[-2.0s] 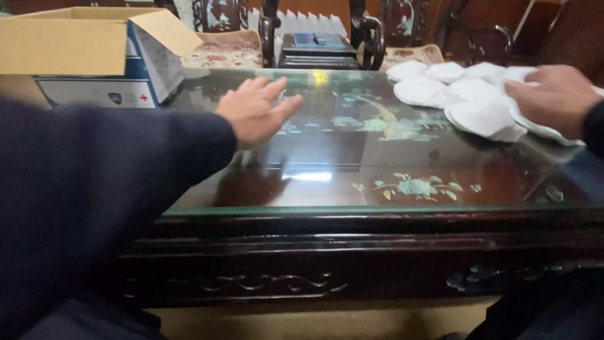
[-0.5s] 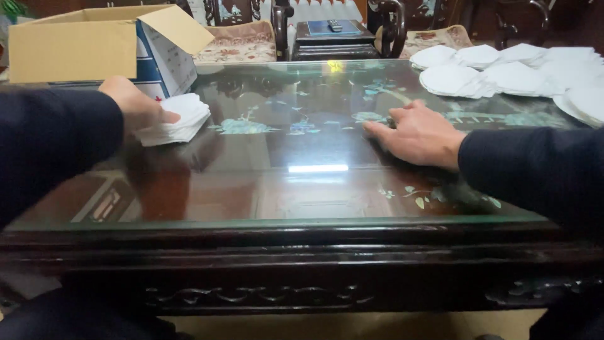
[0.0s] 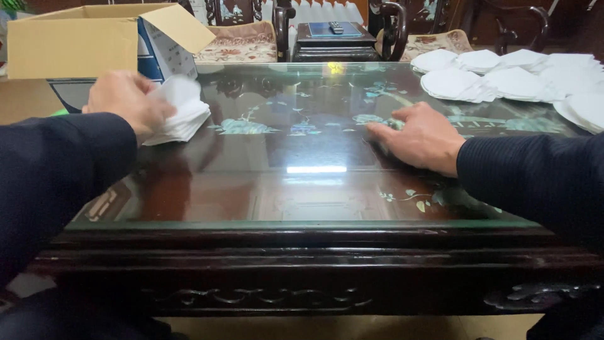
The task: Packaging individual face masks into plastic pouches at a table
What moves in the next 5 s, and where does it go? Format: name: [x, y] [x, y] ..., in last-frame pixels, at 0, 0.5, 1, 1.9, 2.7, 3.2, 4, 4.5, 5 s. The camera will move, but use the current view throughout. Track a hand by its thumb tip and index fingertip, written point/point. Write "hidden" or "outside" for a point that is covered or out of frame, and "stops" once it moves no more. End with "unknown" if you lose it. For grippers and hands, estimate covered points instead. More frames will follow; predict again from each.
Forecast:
white folded face mask: [176, 96] [331, 101] [332, 96] [342, 99] [334, 122] [336, 126] [330, 114] [349, 112] [346, 132]
blue and white plastic pouch: hidden hidden hidden hidden hidden hidden [411, 115] [403, 117] [394, 134]
left hand: [175, 103]/[155, 95] [333, 95]/[326, 102] [334, 121]/[328, 122] [324, 118]/[319, 119] [325, 114]/[318, 117] [323, 119]/[315, 122] [328, 107]/[322, 112] [349, 106]/[341, 111] [349, 105]/[352, 124]
right hand: [367, 120]/[395, 110] [336, 111]/[343, 116] [343, 117]/[343, 118] [347, 116]/[346, 115] unknown

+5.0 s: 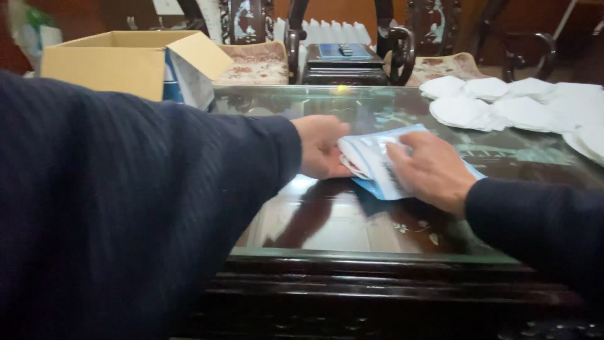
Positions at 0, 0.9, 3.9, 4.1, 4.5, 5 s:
white folded face mask: [196, 130] [196, 130] [196, 130] [196, 130] [195, 127] [197, 107]
blue and white plastic pouch: [406, 162] [418, 157] [514, 164] [521, 163] [521, 159] [510, 163]
left hand: [360, 131]/[362, 148] [382, 164]/[378, 155] [154, 65]/[141, 67] [177, 115]/[154, 131] [191, 146]/[160, 148] [193, 112]/[176, 111]
right hand: [388, 140]/[391, 154] [394, 138]/[400, 150] [500, 160]/[500, 155] [497, 156]/[495, 160] [493, 158]/[496, 158] [495, 131]/[510, 122]

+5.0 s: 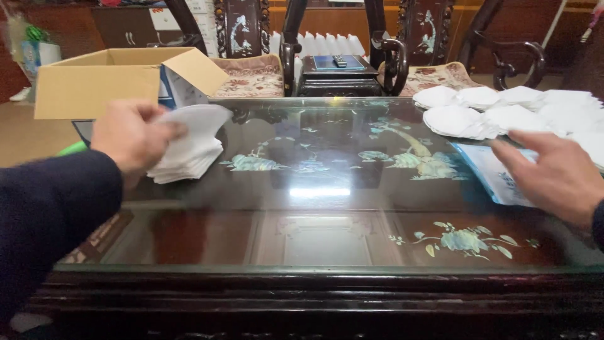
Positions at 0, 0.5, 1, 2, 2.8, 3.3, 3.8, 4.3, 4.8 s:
white folded face mask: [192, 127] [340, 141] [337, 142] [342, 131] [334, 157] [335, 160] [367, 167] [369, 167] hidden
blue and white plastic pouch: [514, 172] [514, 172] [514, 172] [514, 172] [514, 172] [522, 170] [415, 166] [402, 173] [424, 173]
left hand: [190, 131]/[174, 129] [337, 135]/[332, 153] [337, 155]/[334, 163] [331, 160]/[330, 164] [329, 156]/[333, 156] [329, 157]/[334, 161] [365, 161]/[354, 163] [374, 136]/[372, 154] [398, 179]/[389, 173]
right hand: [491, 145]/[505, 136] [351, 152]/[351, 157] [351, 156]/[349, 162] [356, 165]/[353, 164] [454, 129]/[466, 126] [481, 173]/[488, 185] [410, 148]/[403, 160] [388, 151]/[396, 156] [400, 154]/[400, 154]

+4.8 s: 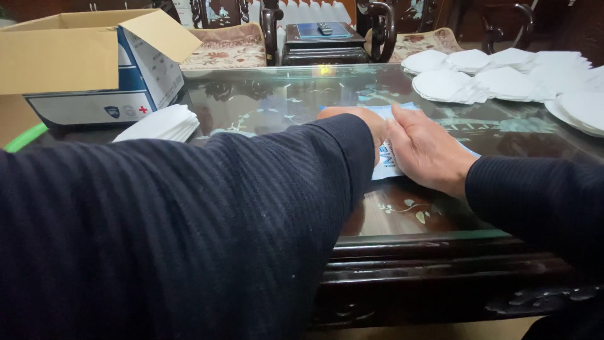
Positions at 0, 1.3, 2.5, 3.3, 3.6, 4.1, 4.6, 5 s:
white folded face mask: [158, 123] [158, 123] [165, 123] [163, 118] [243, 64] [334, 115] [330, 97] [331, 119]
blue and white plastic pouch: [411, 142] [464, 136] [507, 135] [504, 135] [514, 105] stops
left hand: [384, 150]/[374, 144] [300, 141]/[305, 137] [166, 139]/[115, 137] [166, 134]/[132, 130] [223, 65]/[222, 68] [335, 125]/[330, 133] [330, 129]/[328, 135] [294, 101]/[329, 123]
right hand: [385, 121]/[385, 122] [454, 137]/[469, 158] [487, 132]/[500, 157] [487, 128]/[503, 125] [462, 57]/[461, 87] [341, 119]/[342, 127] [347, 126]/[344, 128] [350, 123]/[350, 126]

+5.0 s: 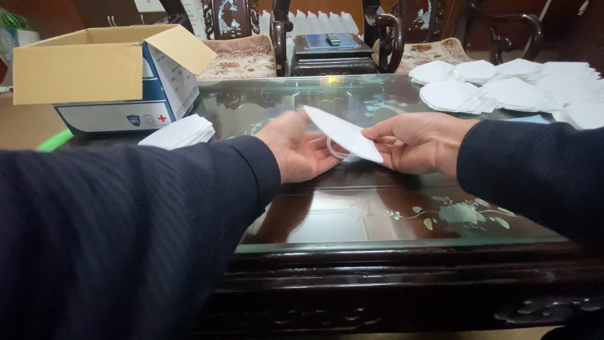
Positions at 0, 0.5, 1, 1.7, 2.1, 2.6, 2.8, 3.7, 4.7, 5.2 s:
white folded face mask: [343, 133] [337, 138] [337, 139] [363, 145] [358, 150] hidden hidden hidden hidden hidden
blue and white plastic pouch: [528, 119] [528, 119] [512, 142] [422, 147] [397, 152] [407, 156] [404, 159] [407, 162] [505, 148] [504, 147]
left hand: [305, 113]/[338, 134] [332, 137]/[338, 137] [332, 136]/[337, 138] [359, 143]/[348, 145] [372, 110]/[358, 138] [385, 119]/[360, 135] [376, 126]/[353, 134] [349, 143]/[339, 140] [213, 111]/[214, 108] [163, 154]/[126, 151]
right hand: [360, 134]/[359, 137] [472, 111]/[480, 111] [477, 150]/[489, 159] [397, 125]/[392, 141] [376, 131]/[388, 131] [385, 137]/[385, 145] [387, 141]/[382, 146] [371, 144]/[368, 152] [477, 141]/[474, 144] [475, 143]/[475, 134]

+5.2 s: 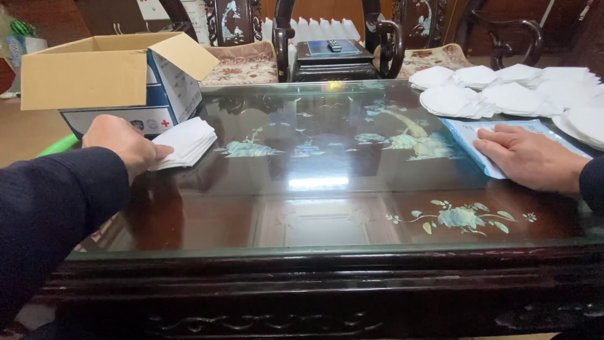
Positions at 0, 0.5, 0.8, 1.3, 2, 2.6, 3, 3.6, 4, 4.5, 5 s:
white folded face mask: [183, 138] [182, 135] [274, 62] [336, 129] [338, 131] [334, 124] [335, 139] [335, 141] [374, 139] [352, 153] hidden
blue and white plastic pouch: [505, 144] [501, 145] [498, 151] hidden hidden hidden hidden [498, 140] [440, 145] [397, 154] [410, 157]
left hand: [172, 153]/[137, 149] [168, 140]/[154, 137] [246, 73]/[241, 73] [337, 134]/[327, 138] [337, 142]/[338, 146] [292, 104]/[330, 131] [333, 133]/[331, 138] [328, 140]/[332, 139] [363, 133]/[369, 129] [349, 125]/[348, 137] [402, 124]/[384, 134]
right hand: [476, 141]/[477, 133] [475, 142]/[491, 124] [442, 52]/[424, 82] [350, 131]/[350, 138] [351, 137]/[351, 141] [353, 135]/[351, 135] [379, 113]/[391, 115] [461, 144]/[476, 152] [435, 128]/[435, 145] [380, 122]/[388, 135] [396, 126]/[390, 131]

